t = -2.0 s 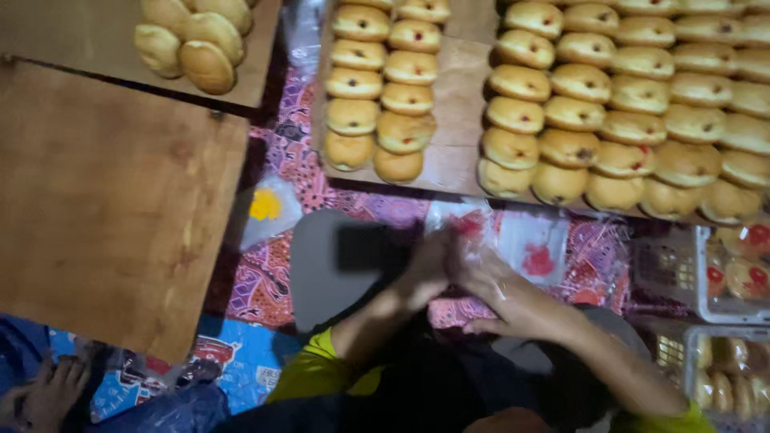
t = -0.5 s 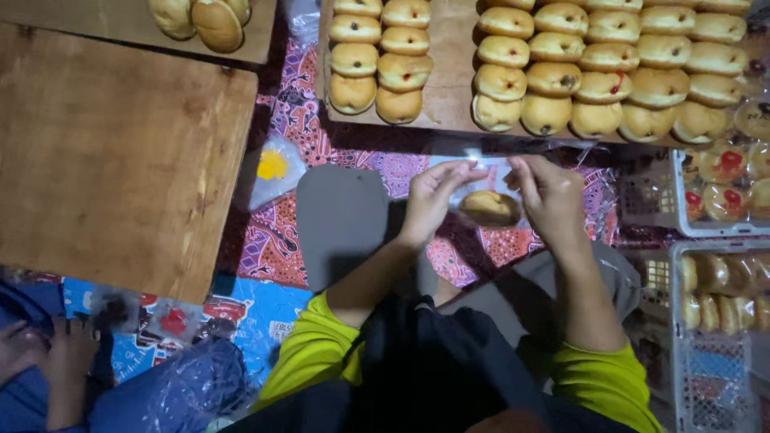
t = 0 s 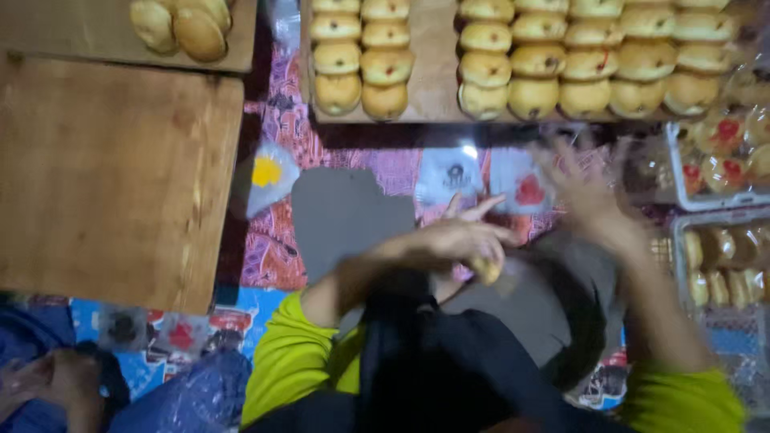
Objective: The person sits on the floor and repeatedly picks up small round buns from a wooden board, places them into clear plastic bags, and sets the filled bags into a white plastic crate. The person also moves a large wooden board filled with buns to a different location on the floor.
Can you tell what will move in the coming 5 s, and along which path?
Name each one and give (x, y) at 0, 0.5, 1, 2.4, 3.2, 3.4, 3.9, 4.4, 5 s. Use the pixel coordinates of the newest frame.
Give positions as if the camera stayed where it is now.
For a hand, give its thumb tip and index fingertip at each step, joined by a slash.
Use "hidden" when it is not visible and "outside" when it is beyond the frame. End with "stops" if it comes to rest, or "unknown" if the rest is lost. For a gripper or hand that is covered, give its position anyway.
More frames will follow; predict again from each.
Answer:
round golden bun: (484, 266) (377, 199) (459, 223) (472, 228) stops
round golden bun: hidden hidden hidden outside (476, 131) (463, 134) (474, 233) (467, 262) (383, 233)
clear plastic bag with red logo: (485, 267) (380, 199) (459, 224) (472, 228) stops
clear plastic bag with red logo: hidden hidden hidden (307, 70) (470, 125) (459, 131) (475, 228) (468, 263) (383, 232)
left hand: (486, 209)/(503, 204) (349, 208)/(350, 206) (445, 202)/(441, 190) (301, 69)/(326, 49) (448, 111)/(471, 108) (453, 128)/(470, 126) (456, 180)/(475, 182) (484, 232)/(505, 226) (366, 256)/(363, 250)
right hand: (540, 213)/(525, 169) (413, 191)/(409, 194) (464, 222)/(467, 209) outside (447, 147)/(541, 93) (457, 157)/(527, 101) (505, 192)/(501, 175) (483, 264)/(469, 244) (402, 234)/(403, 230)

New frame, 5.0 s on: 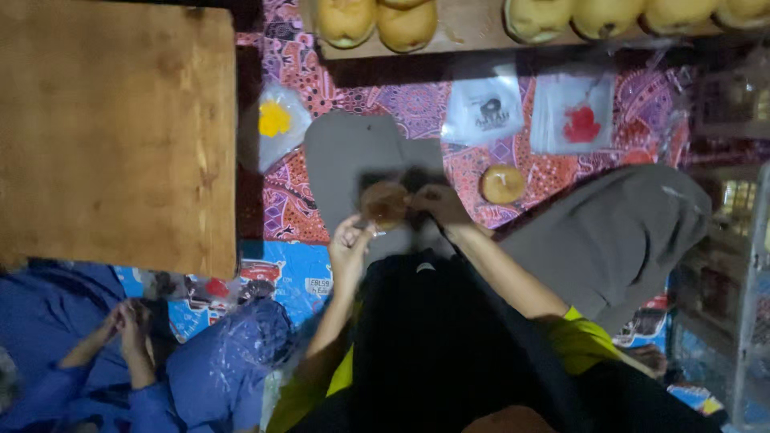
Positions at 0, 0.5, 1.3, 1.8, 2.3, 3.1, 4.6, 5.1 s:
round golden bun: (503, 184) (573, 214) (703, 271) (756, 278) stops
round golden bun: (386, 203) (491, 184) (738, 252) outside hidden hidden hidden hidden
round golden bun: outside outside outside outside outside outside (504, 196) (455, 183)
clear plastic bag with red logo: (503, 184) (573, 214) (703, 271) (756, 278) stops
clear plastic bag with red logo: (386, 203) (491, 184) (738, 252) outside hidden hidden hidden hidden
clear plastic bag with red logo: hidden hidden (559, 106) (546, 114) (543, 130) (340, 56) (504, 190) (452, 180)
left hand: (371, 228)/(368, 221) (447, 192)/(459, 198) (499, 183)/(497, 174) (533, 143)/(534, 83) (529, 140)/(504, 127) (315, 46)/(346, 20) (485, 157)/(500, 150) (523, 233)/(557, 197)
right hand: (408, 201)/(409, 197) (492, 190)/(492, 181) (703, 259)/(757, 237) (566, 98)/(565, 91) (569, 122)/(550, 125) (466, 42)/outside (542, 158)/(544, 136) (526, 222)/(495, 216)

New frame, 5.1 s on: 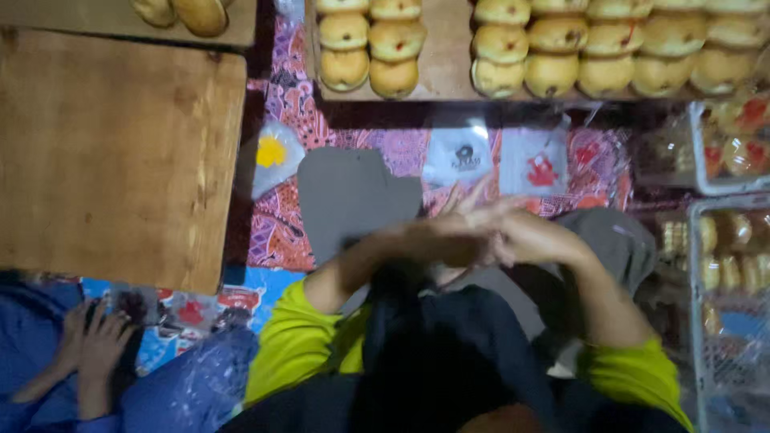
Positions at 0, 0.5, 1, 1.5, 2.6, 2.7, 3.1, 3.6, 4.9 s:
round golden bun: (434, 204) (393, 189) (419, 201) (466, 212) stops
round golden bun: (396, 7) (396, 7) (396, 7) (396, 7) (412, 56) (404, 114) (428, 121) (509, 227) (482, 207)
clear plastic bag with red logo: (432, 200) (394, 191) (420, 202) (466, 212) stops
clear plastic bag with red logo: (534, 164) (534, 164) (534, 164) (536, 163) (333, 94) (357, 98) (416, 114) (512, 225) (483, 205)
left hand: (490, 246)/(521, 217) (362, 158)/(375, 151) (400, 219)/(395, 213) (522, 184)/(519, 138) (320, 98)/(349, 82) (340, 97)/(363, 82) (430, 118)/(436, 108) (504, 193)/(518, 195) (465, 223)/(465, 207)
right hand: (500, 248)/(472, 241) (415, 145)/(402, 155) (434, 211)/(431, 190) (526, 158)/(529, 150) (418, 88)/outside (413, 144)/(452, 60) (446, 155)/(495, 87) (528, 209)/(525, 188) (486, 217)/(494, 208)

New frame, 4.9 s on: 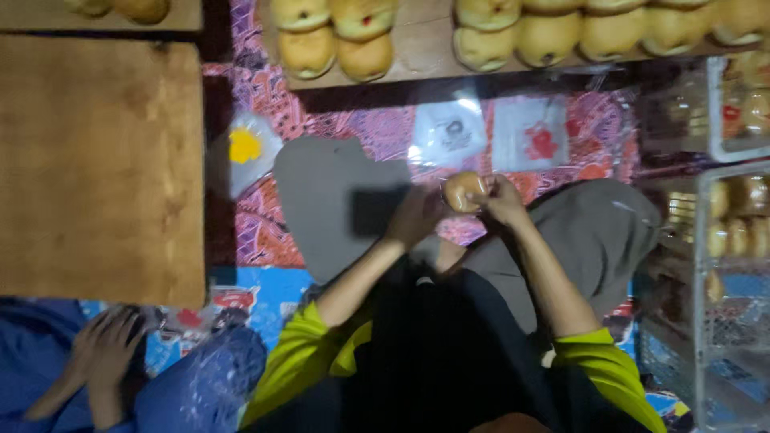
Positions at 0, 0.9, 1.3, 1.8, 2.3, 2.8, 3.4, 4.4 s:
golden bun with red filling: (363, 17) (363, 17) outside (401, 95) (457, 96) (466, 159) (472, 276) (335, 173)
clear plastic bag with red logo: (531, 135) (501, 145) (283, 97) (335, 69) (439, 81) (463, 160) (476, 288) (330, 183)
left hand: (447, 210)/(447, 192) (494, 152)/(471, 128) (266, 100)/(287, 75) (322, 67)/(351, 49) (430, 72)/(441, 57) (460, 164)/(463, 135) (476, 216)/(499, 193) (326, 208)/(318, 207)
right hand: (470, 199)/(478, 188) (511, 164)/(504, 134) (323, 13)/outside (399, 130)/(485, 43) (434, 139)/(558, 72) (486, 142)/(484, 129) (542, 199)/(523, 166) (379, 189)/(378, 189)

